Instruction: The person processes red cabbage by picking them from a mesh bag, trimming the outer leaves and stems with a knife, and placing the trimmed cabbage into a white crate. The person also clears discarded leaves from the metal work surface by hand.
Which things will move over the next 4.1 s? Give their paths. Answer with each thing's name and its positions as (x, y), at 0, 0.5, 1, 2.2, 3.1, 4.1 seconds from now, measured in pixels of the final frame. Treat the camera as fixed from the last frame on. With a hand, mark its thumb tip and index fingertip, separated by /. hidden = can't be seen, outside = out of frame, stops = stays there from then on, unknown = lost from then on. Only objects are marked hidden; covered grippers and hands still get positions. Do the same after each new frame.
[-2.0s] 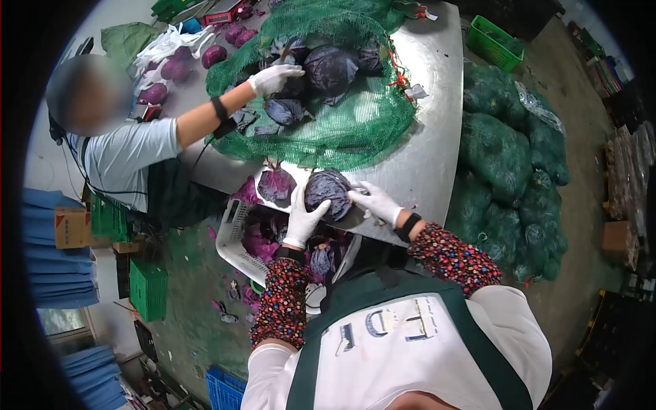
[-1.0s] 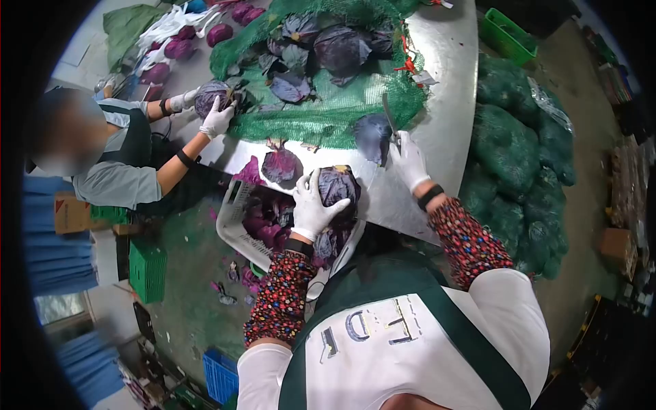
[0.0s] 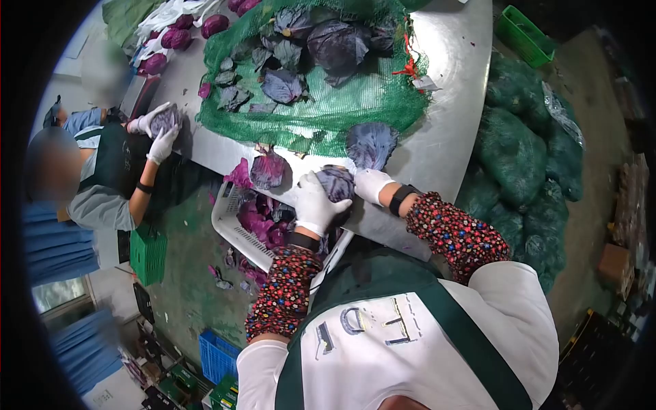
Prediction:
large red cabbage: (334, 186) (301, 215) (291, 221) (335, 194) (335, 205) (342, 194)
trimming knife: (346, 185) (354, 179) hidden hidden (383, 131) (361, 154)
cupped purple cabbage leaf: hidden hidden hidden hidden (369, 147) (338, 148)
left hand: (346, 204)/(313, 176) (302, 220)/(280, 200) (265, 223)/(273, 209) (340, 206)/(319, 175) (338, 224)/(319, 184) (357, 200)/(328, 180)
right hand: (355, 185)/(359, 178) (361, 187)/(365, 177) (378, 159)/(383, 147) (356, 187)/(355, 172) (384, 137)/(390, 131) (367, 165)/(364, 156)

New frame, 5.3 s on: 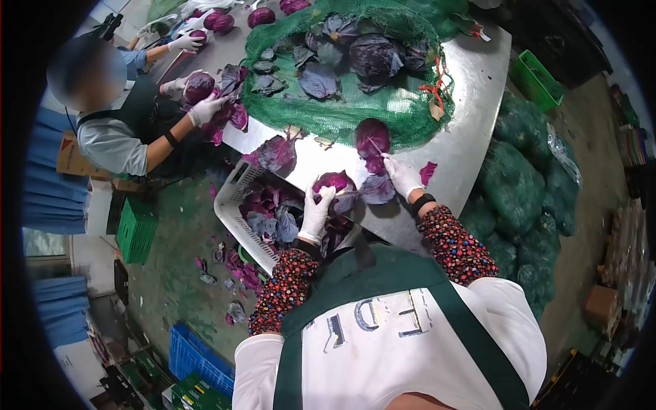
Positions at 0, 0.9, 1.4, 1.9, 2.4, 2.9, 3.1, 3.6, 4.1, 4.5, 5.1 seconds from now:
large red cabbage: (333, 192) (356, 189) (352, 202) (349, 197) (354, 195) (360, 195) (360, 197) (328, 211) (329, 206) (326, 197) (318, 194)
trimming knife: (379, 151) (361, 165) (387, 155) (343, 159) (353, 174) (362, 174) (364, 161) (346, 197) (377, 172) (353, 155) (364, 158)
left hand: (332, 188)/(322, 175) (357, 206)/(341, 169) (348, 224)/(334, 188) (345, 221)/(332, 179) (361, 223)/(343, 180) (369, 215)/(354, 176) (365, 220)/(357, 182) (342, 231)/(320, 194) (337, 220)/(319, 186) (283, 188)/(329, 174) (315, 192)/(325, 172)
right hand: (384, 161)/(386, 153) (370, 176)/(366, 164) (388, 159)/(392, 157) (352, 176)/(358, 175) (353, 197)/(363, 179) (371, 190)/(374, 181) (380, 177)/(378, 166) (339, 211)/(352, 193) (375, 177)/(378, 168) (355, 180)/(349, 182) (351, 187)/(350, 164)

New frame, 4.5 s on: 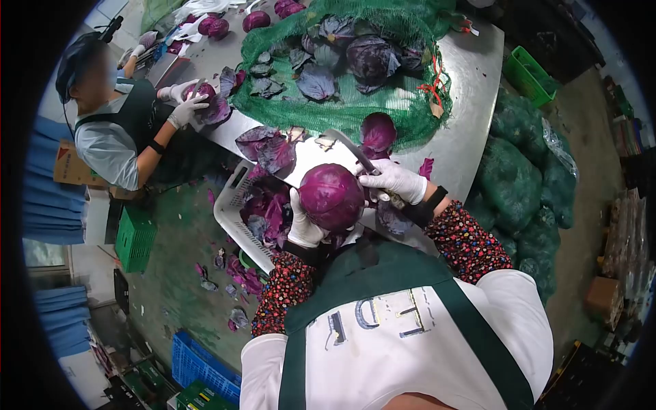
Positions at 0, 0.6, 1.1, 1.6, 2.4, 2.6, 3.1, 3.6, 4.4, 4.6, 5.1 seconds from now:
large red cabbage: (331, 196) (319, 195) (333, 193) (340, 193) (347, 197) (346, 201) (332, 189) (315, 184) (274, 144) (257, 35) (308, 21)
trimming knife: (357, 154) (369, 156) (378, 152) (345, 180) (338, 196) (346, 191) (414, 160) (330, 164) (296, 184) (290, 188) (423, 135)
crumpled magenta cabbage leaves: (373, 175) (384, 169) (384, 169) (384, 169) (384, 169) (384, 169) (384, 169) (384, 169) (356, 187) (272, 204) hidden
left hand: (288, 188)/(333, 173) (321, 191)/(329, 172) (295, 184)/(329, 173) (331, 184)/(329, 186) (343, 190)/(328, 189) (341, 189)/(329, 193) (298, 190)/(335, 181) (276, 185)/(305, 167) (290, 162)/(296, 137) (212, 37)/(264, 32) (281, 31)/(307, 28)
right hand: (360, 178)/(354, 180) (357, 184)/(354, 162) (364, 175)/(363, 179) (354, 205)/(359, 170) (362, 212)/(364, 192) (362, 205)/(360, 191) (400, 176)/(402, 178) (342, 196)/(343, 160) (366, 172)/(364, 153) (310, 208)/(301, 194) (416, 148)/(412, 145)

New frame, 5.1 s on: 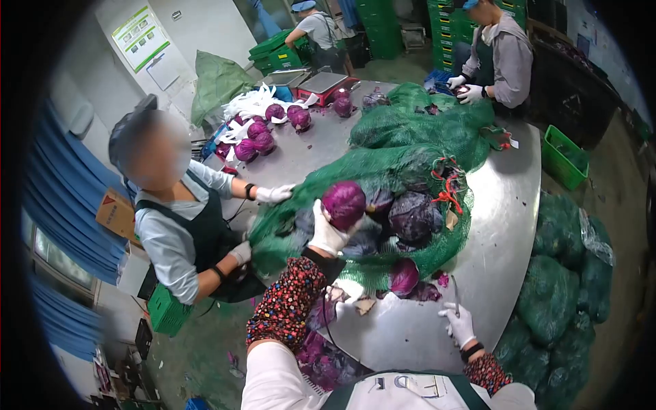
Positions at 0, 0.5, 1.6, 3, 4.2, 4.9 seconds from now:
large red cabbage: (343, 204) (299, 167) (301, 179) stops
trimming knife: (456, 297) (456, 298) hidden (506, 289) (435, 321) (450, 318)
small red cabbage: hidden (337, 226) (348, 215) (447, 312) (423, 326) (411, 339)
left hand: (319, 197)/(345, 193) (281, 162)/(287, 168) (349, 208)/(331, 202) (459, 336)/(462, 317) (441, 345)/(427, 324) (427, 362)/(411, 338)
right hand: (447, 312)/(445, 307) (450, 309)/(447, 305) (362, 339)/(356, 327) (491, 303)/(489, 305) (445, 330)/(448, 329) (446, 326)/(449, 312)

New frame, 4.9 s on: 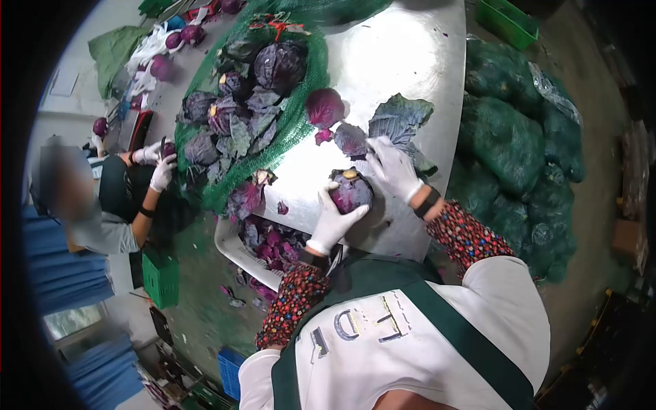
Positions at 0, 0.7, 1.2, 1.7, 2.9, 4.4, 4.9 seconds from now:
trimming knife: (370, 150) (369, 179) (347, 178) (323, 177) (329, 192) (319, 197) (334, 173)
small red cabbage: (351, 193) (355, 183) (323, 194) (324, 197) (327, 210) (327, 201) (336, 188)
left hand: (363, 209)/(337, 185) (367, 201)/(341, 169) (337, 210)/(304, 175) (342, 206)/(310, 187) (338, 227)/(304, 191) (344, 213)/(315, 189) (352, 202)/(320, 179)
right hand: (367, 159)/(366, 142) (388, 191)/(387, 177) (351, 174)/(360, 169) (339, 194)/(337, 177) (338, 203)/(343, 188) (341, 212)/(340, 181) (344, 181)/(350, 176)

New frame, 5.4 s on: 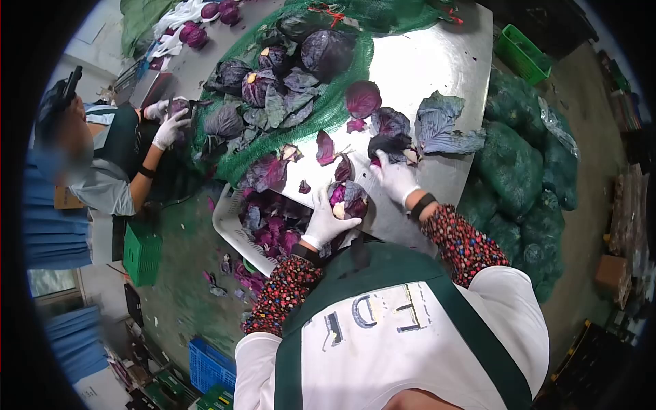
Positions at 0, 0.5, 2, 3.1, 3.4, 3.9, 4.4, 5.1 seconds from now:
trimming knife: (363, 165) (360, 173) (357, 156) (342, 179) (337, 186) (349, 172) (360, 160) (351, 177)
small red cabbage: (347, 201) (356, 187) (351, 202) (352, 206) (360, 204) (362, 198) (354, 193) (347, 201)
left hand: (357, 219)/(324, 179) (370, 197)/(335, 172) (360, 220)/(337, 180) (358, 228)/(332, 183) (363, 224)/(341, 176) (363, 220)/(344, 171) (364, 216)/(338, 176) (358, 212)/(342, 185)
right hand: (373, 167)/(381, 152) (366, 191)/(368, 169) (364, 173)/(371, 162) (369, 200)/(370, 178) (366, 202)/(365, 184) (367, 173)/(369, 168) (367, 186)/(364, 177) (361, 203)/(366, 183)

